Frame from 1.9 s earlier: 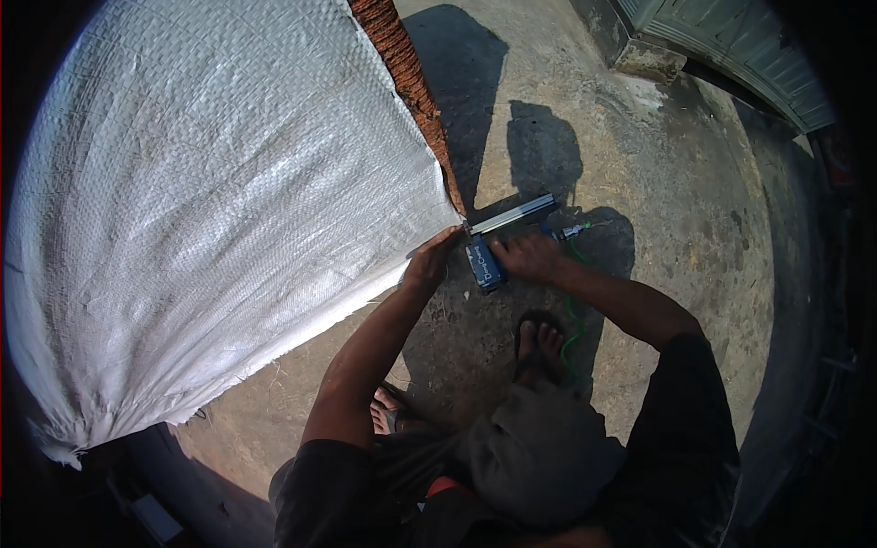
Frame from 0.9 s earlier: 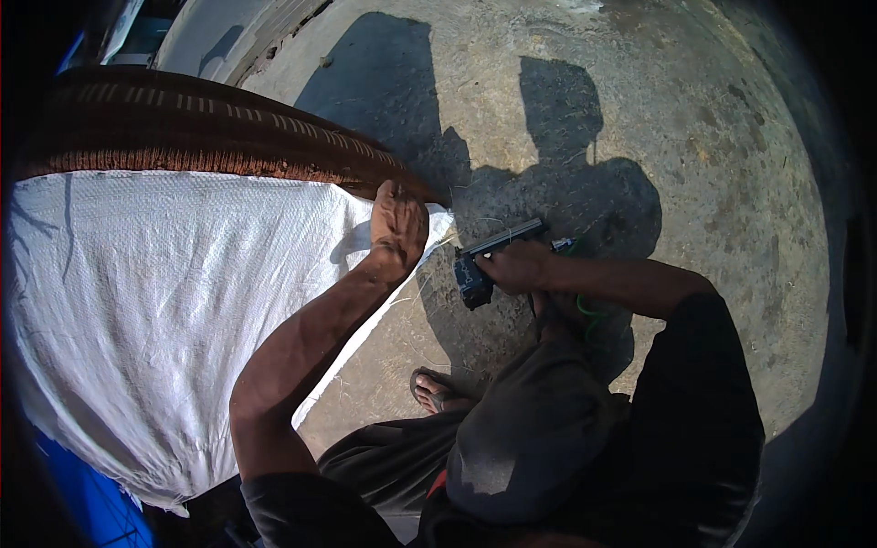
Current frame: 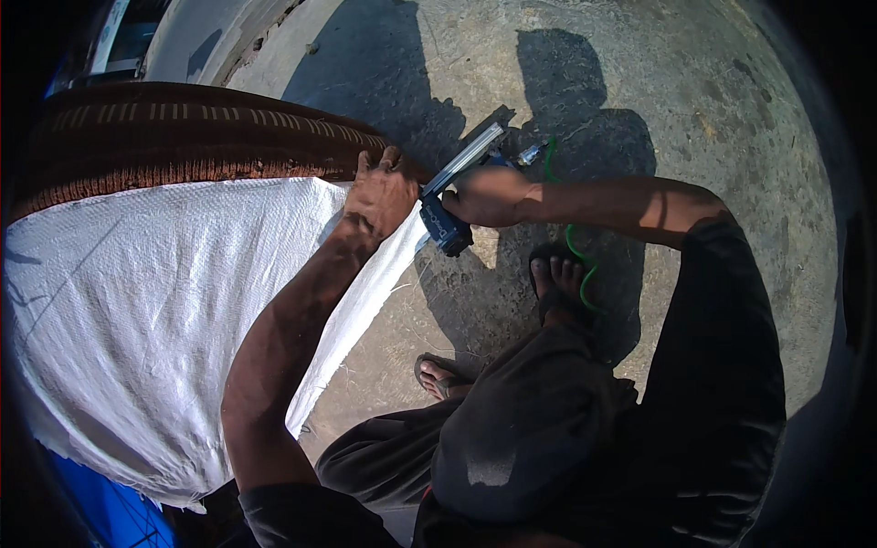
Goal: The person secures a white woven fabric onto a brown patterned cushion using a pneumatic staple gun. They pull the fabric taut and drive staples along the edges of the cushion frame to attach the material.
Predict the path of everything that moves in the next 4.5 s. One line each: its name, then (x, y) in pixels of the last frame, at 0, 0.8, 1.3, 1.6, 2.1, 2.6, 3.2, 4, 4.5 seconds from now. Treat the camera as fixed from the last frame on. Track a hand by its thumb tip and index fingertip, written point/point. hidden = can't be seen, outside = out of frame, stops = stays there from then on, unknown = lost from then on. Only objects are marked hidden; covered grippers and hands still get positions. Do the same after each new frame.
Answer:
blue pneumatic staple gun: (456, 205) (451, 207) (442, 210) (442, 202) (437, 201) (440, 198) (428, 199) (413, 200) (409, 198)
white woven fabric sheet: (171, 315) (166, 310) (167, 301) (168, 292) (167, 287) (178, 277) (194, 286) (199, 292) (199, 292)
left hand: (406, 187)/(402, 174) (395, 160)/(386, 143) (384, 165)/(377, 160) (376, 168)/(370, 166) (375, 162)/(371, 161) (340, 240)/(350, 201) (344, 230)/(356, 187) (354, 227)/(362, 182) (352, 227)/(363, 183)
right hand: (464, 195)/(460, 189) (462, 202)/(456, 194) (461, 206)/(438, 194) (466, 202)/(440, 186) (466, 201)/(433, 184) (473, 204)/(438, 186) (462, 195)/(429, 177) (439, 190)/(411, 177) (442, 188)/(404, 176)

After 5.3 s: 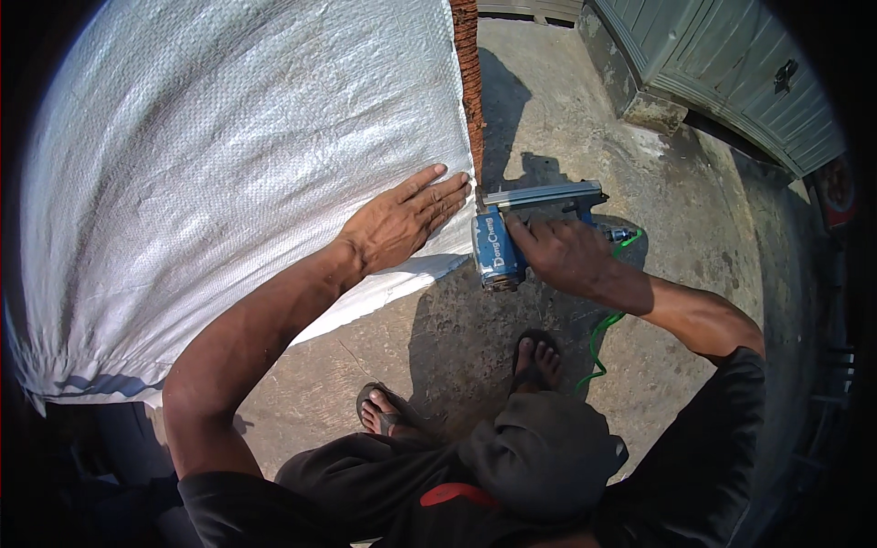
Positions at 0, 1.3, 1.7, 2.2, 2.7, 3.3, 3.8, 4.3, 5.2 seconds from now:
blue pneumatic staple gun: (507, 234) hidden outside outside outside (124, 492) (73, 442) hidden (53, 436)
white woven fabric sheet: (240, 171) (240, 171) (178, 315) (183, 333) (191, 332) (183, 345) (166, 340) stops
right hand: (538, 244)/(518, 216) (678, 454)/(679, 432) outside outside outside (122, 507)/(129, 487) (74, 462)/(75, 439) unknown

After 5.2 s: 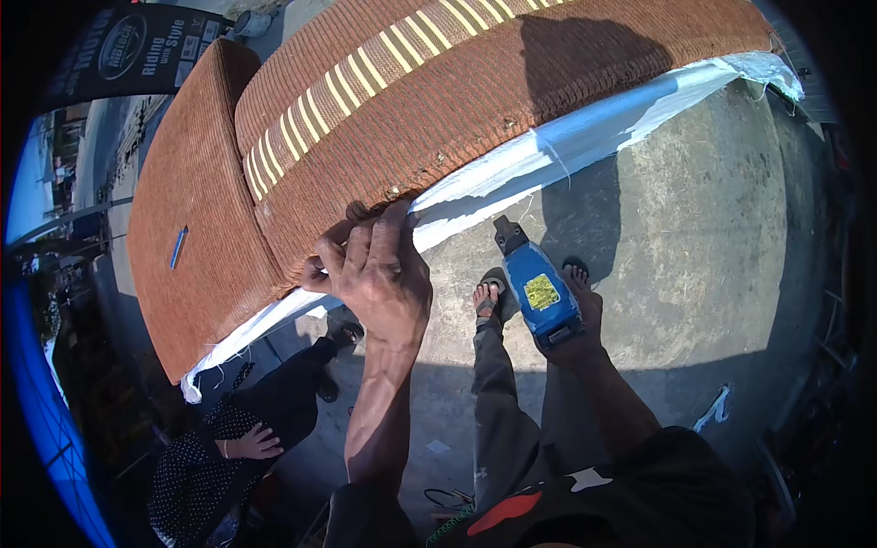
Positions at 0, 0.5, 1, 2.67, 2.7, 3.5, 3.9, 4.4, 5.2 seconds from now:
blue pneumatic staple gun: (539, 289) (480, 304) (517, 298) (469, 297) (467, 298) (467, 300) (482, 284) (388, 339) (344, 331)
white woven fabric sheet: (493, 185) (522, 174) (496, 183) (452, 186) (450, 187) (452, 186) (391, 235) (381, 259) (382, 248)
left hand: (404, 223)/(403, 210) (387, 211)/(389, 197) (430, 223)/(417, 202) (371, 238)/(354, 237) (374, 241)/(356, 240) (378, 230)/(365, 233) (338, 286)/(318, 274) (294, 307)/(282, 297) (267, 302)/(262, 308)
right hand: (521, 319)/(540, 280) (472, 347)/(488, 273) (505, 333)/(524, 276) (464, 289)/(462, 242) (464, 289)/(462, 242) (459, 284)/(456, 245) (458, 319)/(468, 269) (379, 356)/(395, 327) (331, 354)/(354, 307)

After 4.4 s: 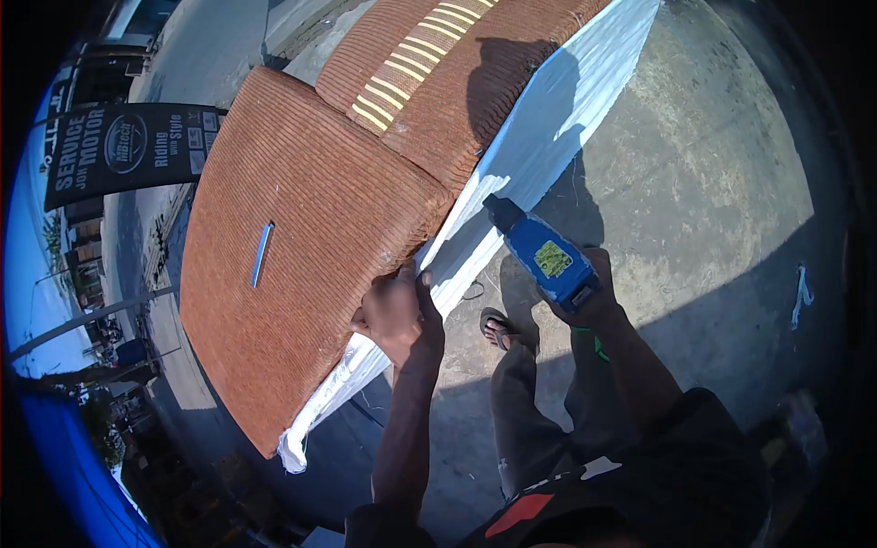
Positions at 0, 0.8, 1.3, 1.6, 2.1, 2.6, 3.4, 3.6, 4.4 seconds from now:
blue pneumatic staple gun: (547, 256) (499, 265) (503, 265) (501, 260) (525, 229) (544, 209) (569, 183) (553, 247) (447, 339)
white woven fabric sheet: (507, 185) (503, 177) (503, 173) (508, 164) (520, 156) (528, 139) (502, 169) (495, 171) (461, 236)
left hand: (423, 280)/(408, 269) (392, 276)/(387, 287) (397, 274)/(390, 290) (395, 277)/(390, 292) (391, 280)/(388, 292) (390, 282)/(383, 297) (387, 285)/(379, 293) (392, 311)/(379, 303) (355, 351)/(349, 352)
right hand: (539, 290)/(553, 233) (487, 306)/(507, 225) (494, 305)/(508, 228) (494, 289)/(506, 222) (507, 254)/(521, 195) (523, 223)/(536, 178) (542, 212)/(557, 184) (534, 282)/(547, 248) (441, 373)/(446, 309)

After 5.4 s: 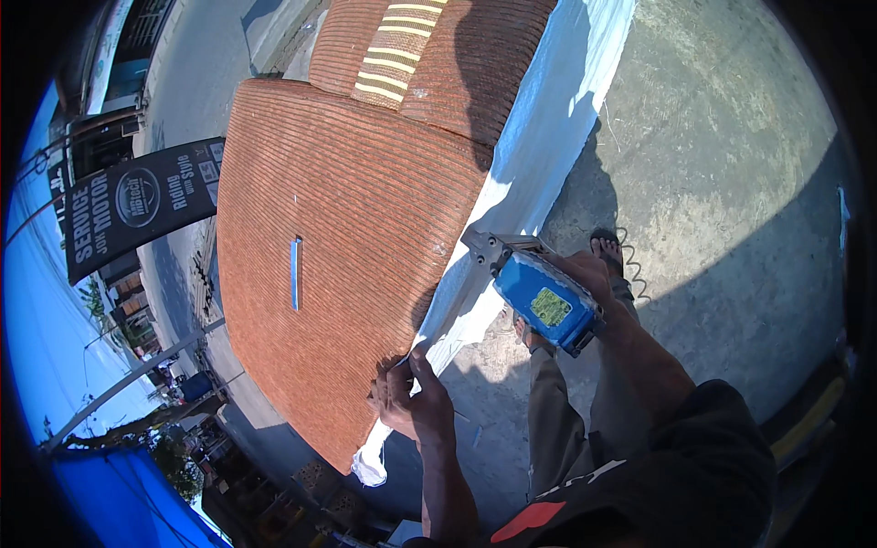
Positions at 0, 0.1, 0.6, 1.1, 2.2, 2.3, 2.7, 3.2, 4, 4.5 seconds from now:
blue pneumatic staple gun: (541, 297) (544, 295) (564, 278) (579, 287) (443, 424) (439, 422) (443, 421) (458, 405) (481, 377) (506, 346)
white woven fabric sheet: (528, 171) (528, 169) (533, 162) (523, 186) (491, 236) (490, 235) (494, 235) (497, 233) (504, 215) (506, 209)
left hand: (414, 353)/(413, 360) (415, 354)/(414, 361) (416, 355)/(416, 368) (422, 398)/(407, 385) (392, 407)/(390, 405) (390, 408)/(388, 404) (388, 408)/(388, 407) (388, 409)/(389, 411) (384, 410)/(388, 415) (384, 412)/(387, 419)
right hand: (538, 309)/(532, 254) (539, 302)/(532, 248) (551, 294)/(550, 226) (569, 314)/(570, 255) (449, 426)/(435, 400) (447, 418)/(433, 397) (449, 411)/(436, 394) (462, 393)/(452, 378) (477, 363)/(469, 343) (495, 337)/(486, 311)

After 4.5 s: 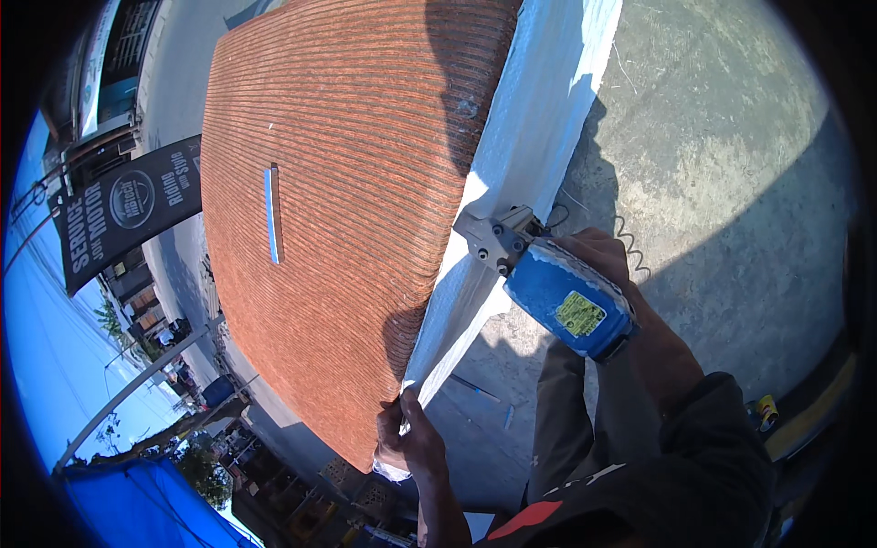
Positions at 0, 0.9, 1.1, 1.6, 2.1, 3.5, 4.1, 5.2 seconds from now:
blue pneumatic staple gun: (559, 288) (595, 345) (576, 364) (515, 346) (536, 350) (524, 356) (522, 356) (413, 419)
white woven fabric sheet: (525, 158) (503, 226) (503, 226) (422, 213) (437, 201) (433, 172) (435, 168) (459, 160)
left hand: (404, 395)/(408, 403) (428, 447)/(410, 444) (459, 440)/(447, 433) (367, 429)/(360, 441) (367, 446)/(354, 449) (390, 428)/(384, 426) (376, 424)/(369, 426) (365, 430)/(359, 423)
right hand: (542, 278)/(529, 240) (587, 372)/(592, 342) (570, 392)/(573, 367) (525, 359)/(515, 344) (539, 361)/(538, 346) (529, 368)/(529, 353) (529, 367)/(530, 353) (420, 423)/(412, 409)

